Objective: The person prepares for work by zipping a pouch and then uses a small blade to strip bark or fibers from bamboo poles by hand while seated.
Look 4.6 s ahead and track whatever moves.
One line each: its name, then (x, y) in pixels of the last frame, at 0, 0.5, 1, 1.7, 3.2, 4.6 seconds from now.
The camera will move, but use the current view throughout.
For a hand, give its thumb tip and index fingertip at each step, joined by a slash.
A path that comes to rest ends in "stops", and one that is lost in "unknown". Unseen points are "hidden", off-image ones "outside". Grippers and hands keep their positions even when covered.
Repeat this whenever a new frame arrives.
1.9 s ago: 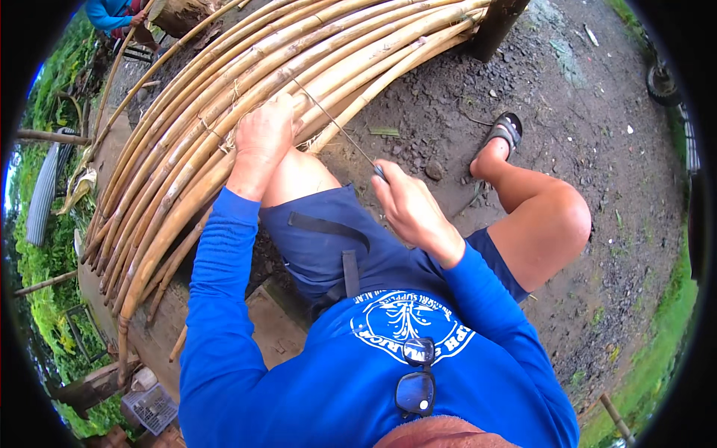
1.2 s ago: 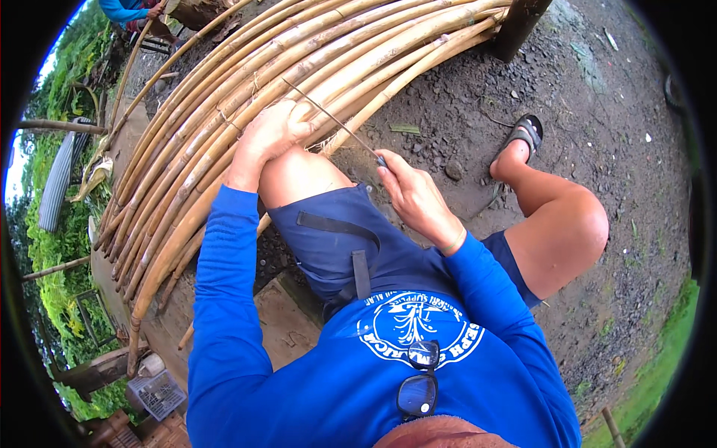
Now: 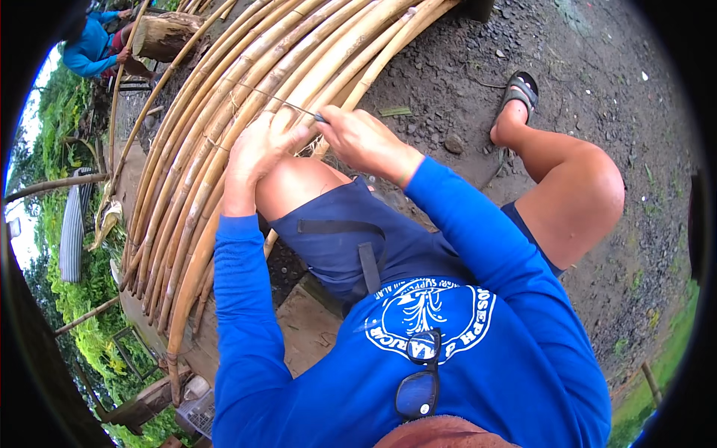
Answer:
thin blade with a dark handle: (286, 103) (295, 105) (308, 116) (295, 105) (295, 103) (316, 101)
long thick bamboo pole: (285, 116) (286, 113) (286, 114) (294, 111) (287, 111) (298, 103)
left hand: (297, 123)/(284, 117) (286, 138)/(283, 126) (283, 135)/(277, 124) (285, 131)/(290, 117) (284, 139)/(281, 133) (303, 128)/(295, 113)
right hand: (327, 134)/(331, 128) (341, 143)/(341, 133) (358, 149)/(356, 138) (342, 140)/(343, 132) (341, 146)/(344, 141) (362, 134)/(368, 123)

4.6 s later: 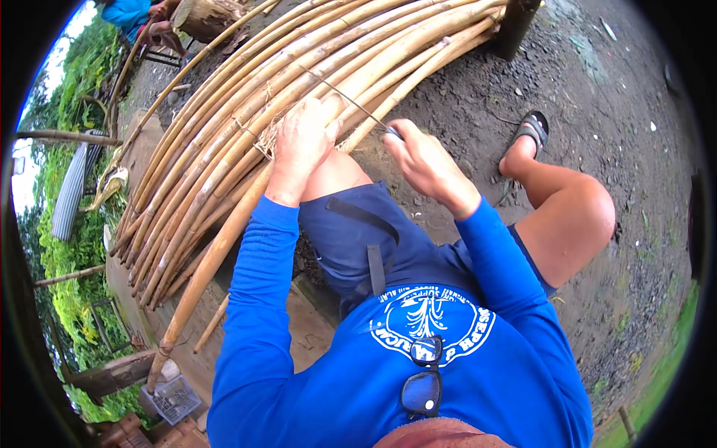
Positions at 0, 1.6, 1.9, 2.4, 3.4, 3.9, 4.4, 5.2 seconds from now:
thin blade with a dark handle: (353, 102) (316, 115) (346, 140) (354, 146) (322, 112) (315, 96) (315, 97) (338, 113)
long thick bamboo pole: (335, 102) (314, 122) (306, 128) (309, 127) (315, 121) (316, 116) (315, 115) (305, 110)
left hand: (335, 125)/(329, 110) (317, 120)/(304, 126) (316, 143)/(304, 132) (306, 145)/(300, 133) (309, 141)/(304, 132) (315, 138)/(313, 129) (315, 134)/(314, 128) (305, 134)/(301, 132)
right hand: (390, 139)/(395, 132) (355, 154)/(354, 141) (380, 180)/(380, 168) (390, 188)/(388, 169) (364, 155)/(364, 146) (347, 135)/(349, 128) (355, 140)/(354, 130) (381, 157)/(382, 147)

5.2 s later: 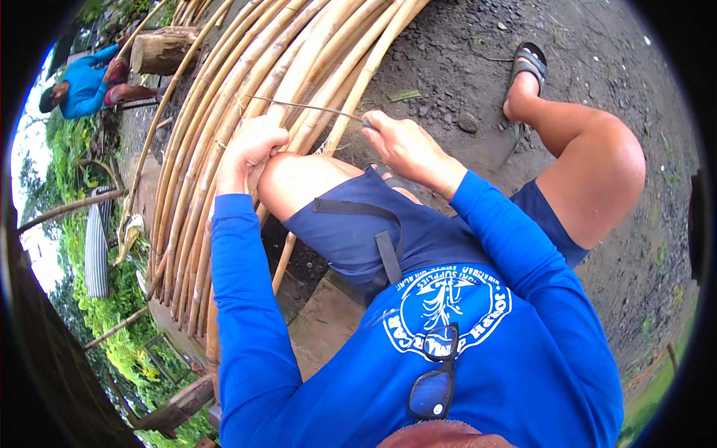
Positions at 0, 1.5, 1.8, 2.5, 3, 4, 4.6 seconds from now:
thin blade with a dark handle: (308, 106) (279, 79) (328, 108) (320, 112) (288, 111) (297, 108) (307, 97)
long thick bamboo pole: (277, 113) (289, 100) (289, 107) (283, 105) (285, 115) (282, 112) (285, 100)
left hand: (285, 137)/(281, 136) (304, 125)/(300, 128) (302, 131)/(295, 134) (290, 126)/(283, 111) (291, 134)/(286, 122) (288, 129)/(278, 122) (291, 119)/(286, 120)
right hand: (368, 139)/(368, 127) (331, 107)/(331, 95) (387, 149)/(384, 134) (379, 153)/(377, 135) (346, 142)/(348, 132) (355, 142)/(360, 136) (343, 122)/(343, 111)

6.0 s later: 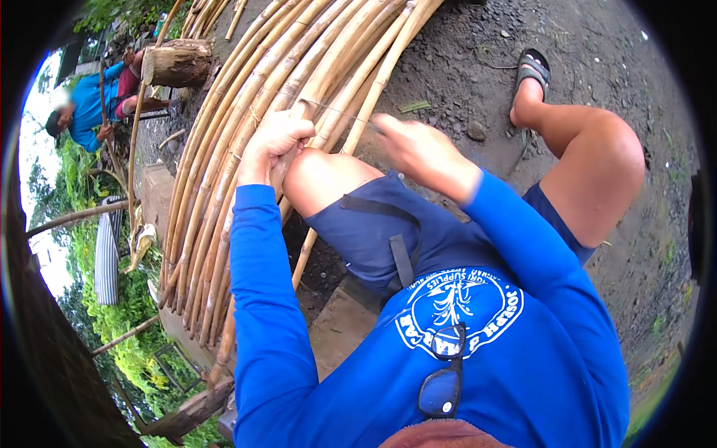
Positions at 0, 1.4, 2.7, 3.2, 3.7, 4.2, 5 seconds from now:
thin blade with a dark handle: (342, 113) (363, 115) (372, 121) (331, 96) (283, 112) (337, 125) (316, 109)
long thick bamboo pole: (304, 108) (305, 101) (309, 103) (304, 98) (294, 126) (301, 123) (306, 115)
left hand: (314, 129)/(311, 132) (319, 125)/(313, 130) (318, 122)/(316, 122) (318, 114)/(316, 115) (311, 143)/(296, 131) (306, 136)/(301, 124) (315, 135)/(310, 123)
right hand: (377, 137)/(376, 127) (391, 131)/(391, 121) (408, 146)/(404, 128) (354, 116)/(351, 101) (356, 145)/(330, 119) (406, 164)/(386, 136) (357, 133)/(336, 112)

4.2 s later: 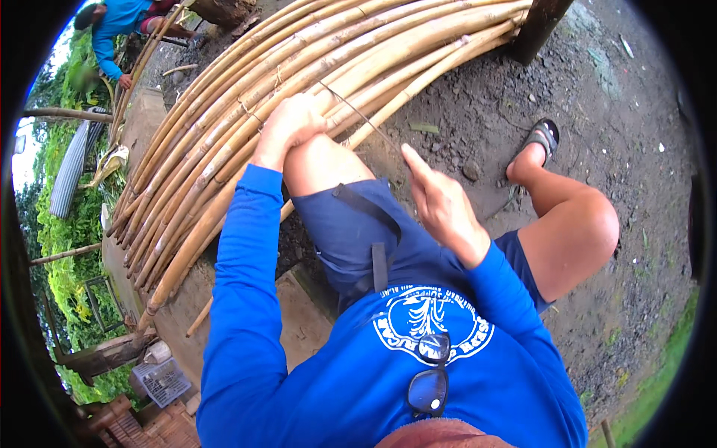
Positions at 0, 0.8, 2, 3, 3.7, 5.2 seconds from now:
thin blade with a dark handle: (363, 116) (350, 94) (328, 80) (322, 66) (347, 66) (334, 61)
long thick bamboo pole: (322, 102) (331, 97) (333, 100) (334, 94) (347, 87) (344, 87)
left hand: (322, 116)/(321, 103) (332, 117)/(330, 106) (325, 117)/(330, 99) (336, 116)/(333, 105) (345, 114)/(337, 106) (344, 114)/(350, 109)
right hand: (410, 175)/(403, 143) (378, 131)/(367, 104) (376, 125)/(361, 98) (370, 112)/(360, 87) (391, 119)/(380, 92) (387, 113)/(371, 87)

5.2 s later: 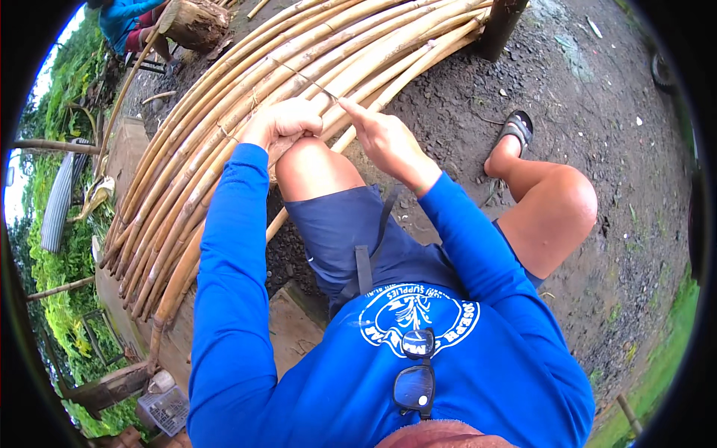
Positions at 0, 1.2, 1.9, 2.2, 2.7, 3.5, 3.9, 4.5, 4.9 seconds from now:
thin blade with a dark handle: (307, 78) (315, 107) (338, 114) (319, 88) (312, 89) (324, 92) (335, 100) (336, 94) (341, 95)
long thick bamboo pole: (318, 103) (303, 116) (312, 110) (324, 108) (315, 107) (307, 106) (312, 103) (316, 99) (320, 98)
left hand: (320, 130)/(326, 124) (316, 129)/(289, 124) (305, 125)/(299, 120) (310, 117)/(306, 117) (303, 121)/(300, 120) (307, 125)/(295, 113) (313, 120)/(300, 109) (319, 108)/(308, 103) (329, 95)/(309, 101)
right hand: (361, 125)/(344, 101) (375, 162)/(363, 136) (389, 169)/(375, 141) (366, 143)/(355, 117) (364, 143)/(351, 116) (374, 147)/(364, 119) (379, 159)/(370, 128) (380, 148)/(371, 119) (380, 153)/(372, 124)

